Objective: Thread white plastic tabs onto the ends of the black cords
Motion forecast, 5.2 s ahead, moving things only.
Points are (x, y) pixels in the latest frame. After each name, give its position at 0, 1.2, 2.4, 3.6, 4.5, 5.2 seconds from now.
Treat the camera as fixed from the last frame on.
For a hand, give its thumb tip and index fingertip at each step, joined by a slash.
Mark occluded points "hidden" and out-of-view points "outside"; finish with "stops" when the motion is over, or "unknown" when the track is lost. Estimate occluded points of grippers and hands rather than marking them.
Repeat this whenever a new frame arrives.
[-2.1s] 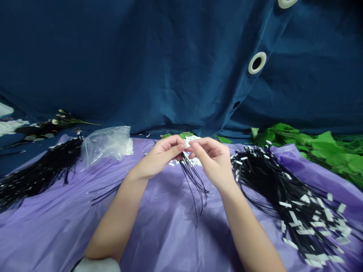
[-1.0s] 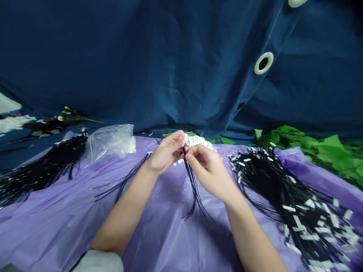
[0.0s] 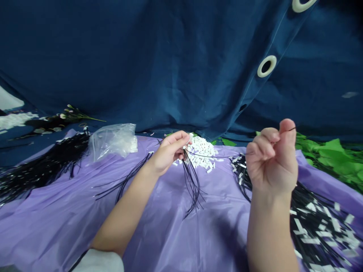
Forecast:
left hand: (192, 135)/(188, 145) (192, 138)/(188, 150) (196, 146)/(189, 158) (200, 149)/(194, 160) (183, 134)/(182, 142) (185, 134)/(183, 142)
right hand: (281, 132)/(280, 126) (208, 150)/(209, 158) (202, 154)/(200, 156) (205, 151)/(202, 153) (219, 146)/(216, 146) (194, 157)/(194, 161)

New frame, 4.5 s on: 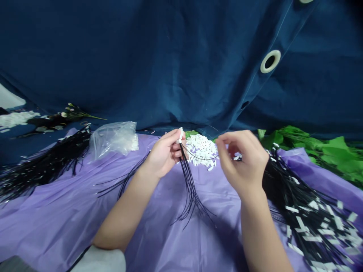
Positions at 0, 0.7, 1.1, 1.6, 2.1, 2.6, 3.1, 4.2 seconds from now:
left hand: (184, 131)/(183, 140) (186, 132)/(184, 139) (184, 130)/(183, 138) (194, 134)/(195, 140) (199, 138)/(197, 146) (199, 141)/(197, 151) (200, 143)/(196, 153) (196, 141)/(195, 144)
right hand: (221, 143)/(218, 144) (195, 155)/(195, 159) (286, 136)/(268, 133) (254, 134)/(262, 117) (296, 131)/(293, 131) (219, 148)/(218, 151) (213, 150)/(209, 149) (216, 149)/(215, 155)

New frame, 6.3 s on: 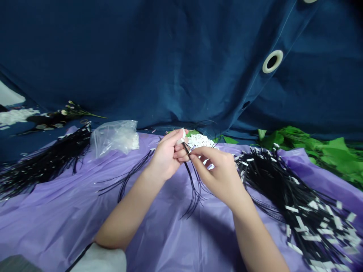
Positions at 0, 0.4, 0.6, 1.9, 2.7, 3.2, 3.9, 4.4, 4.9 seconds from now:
black cord bundle with white tabs: (189, 168) (190, 168) (191, 167) (192, 169) (199, 171) (198, 172) (200, 174) (196, 173) (195, 172)
left hand: (186, 130)/(187, 133) (190, 130)/(190, 134) (190, 130)/(191, 134) (187, 139)/(188, 139) (201, 141)/(198, 148) (202, 141)/(200, 147) (208, 145)/(203, 149) (207, 145)/(199, 150) (204, 144)/(197, 148)
right hand: (194, 158)/(189, 158) (194, 157)/(192, 162) (193, 157)/(191, 163) (311, 135)/(284, 137) (231, 143)/(229, 142) (230, 144)/(227, 146) (220, 150)/(217, 149) (217, 150)/(214, 151) (215, 149)/(212, 149)

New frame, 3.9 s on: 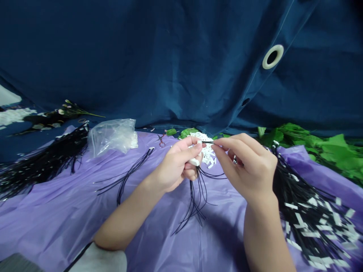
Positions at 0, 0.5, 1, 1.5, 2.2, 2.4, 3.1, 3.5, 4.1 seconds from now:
black cord bundle with white tabs: (198, 173) (195, 172) (193, 171) (190, 168) (190, 166) (188, 165) (192, 163) (194, 166) (195, 167)
left hand: (206, 143)/(201, 148) (205, 144)/(198, 148) (203, 142)/(195, 147) (186, 133)/(179, 143) (188, 133)/(180, 143) (186, 131)/(178, 141) (195, 136)/(188, 140) (200, 137)/(193, 138) (203, 139)/(196, 138)
right hand: (219, 148)/(216, 147) (216, 148)/(213, 149) (214, 147)/(211, 148) (195, 161)/(195, 163) (203, 154)/(204, 157) (209, 157)/(206, 159) (348, 116)/(333, 130) (232, 145)/(229, 142) (223, 148)/(220, 150)

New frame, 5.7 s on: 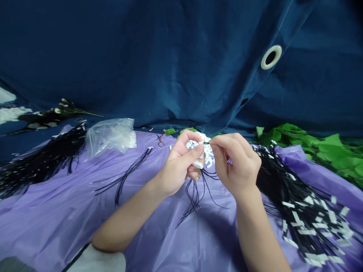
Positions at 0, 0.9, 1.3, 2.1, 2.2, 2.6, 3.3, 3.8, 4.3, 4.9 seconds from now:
black cord bundle with white tabs: (200, 175) (190, 159) (190, 160) (202, 163) (202, 163) (200, 165) (199, 165) (199, 166) (201, 172) (198, 171)
left hand: (207, 143)/(199, 146) (179, 130)/(174, 138) (180, 135)/(177, 137) (202, 138)/(196, 141) (203, 139)/(197, 142) (200, 137)/(195, 141) (199, 138)/(195, 143) (200, 138)/(195, 142) (204, 142)/(198, 145) (201, 141)/(195, 143)
right hand: (214, 145)/(210, 146) (199, 160)/(199, 162) (243, 161)/(234, 162) (300, 127)/(289, 125) (269, 134)/(262, 135) (235, 141)/(233, 145) (235, 140)/(233, 144) (228, 145)/(226, 147) (219, 149)/(216, 150) (215, 149)/(212, 150)

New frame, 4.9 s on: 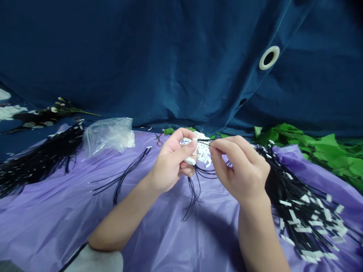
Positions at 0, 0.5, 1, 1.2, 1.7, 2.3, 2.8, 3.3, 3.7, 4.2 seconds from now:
black cord bundle with white tabs: (196, 171) (189, 159) (188, 159) (189, 158) (196, 165) (199, 169) (199, 170) (197, 161) (194, 146) (195, 147)
left hand: (200, 140)/(194, 142) (182, 129)/(175, 137) (187, 130)/(180, 136) (190, 131)/(184, 135) (201, 137)/(193, 139) (204, 143)/(198, 143) (204, 145)/(196, 145) (196, 133)/(189, 135) (179, 127)/(176, 134) (180, 125)/(179, 129)
right hand: (213, 148)/(210, 149) (197, 167)/(196, 163) (283, 141)/(263, 145) unknown

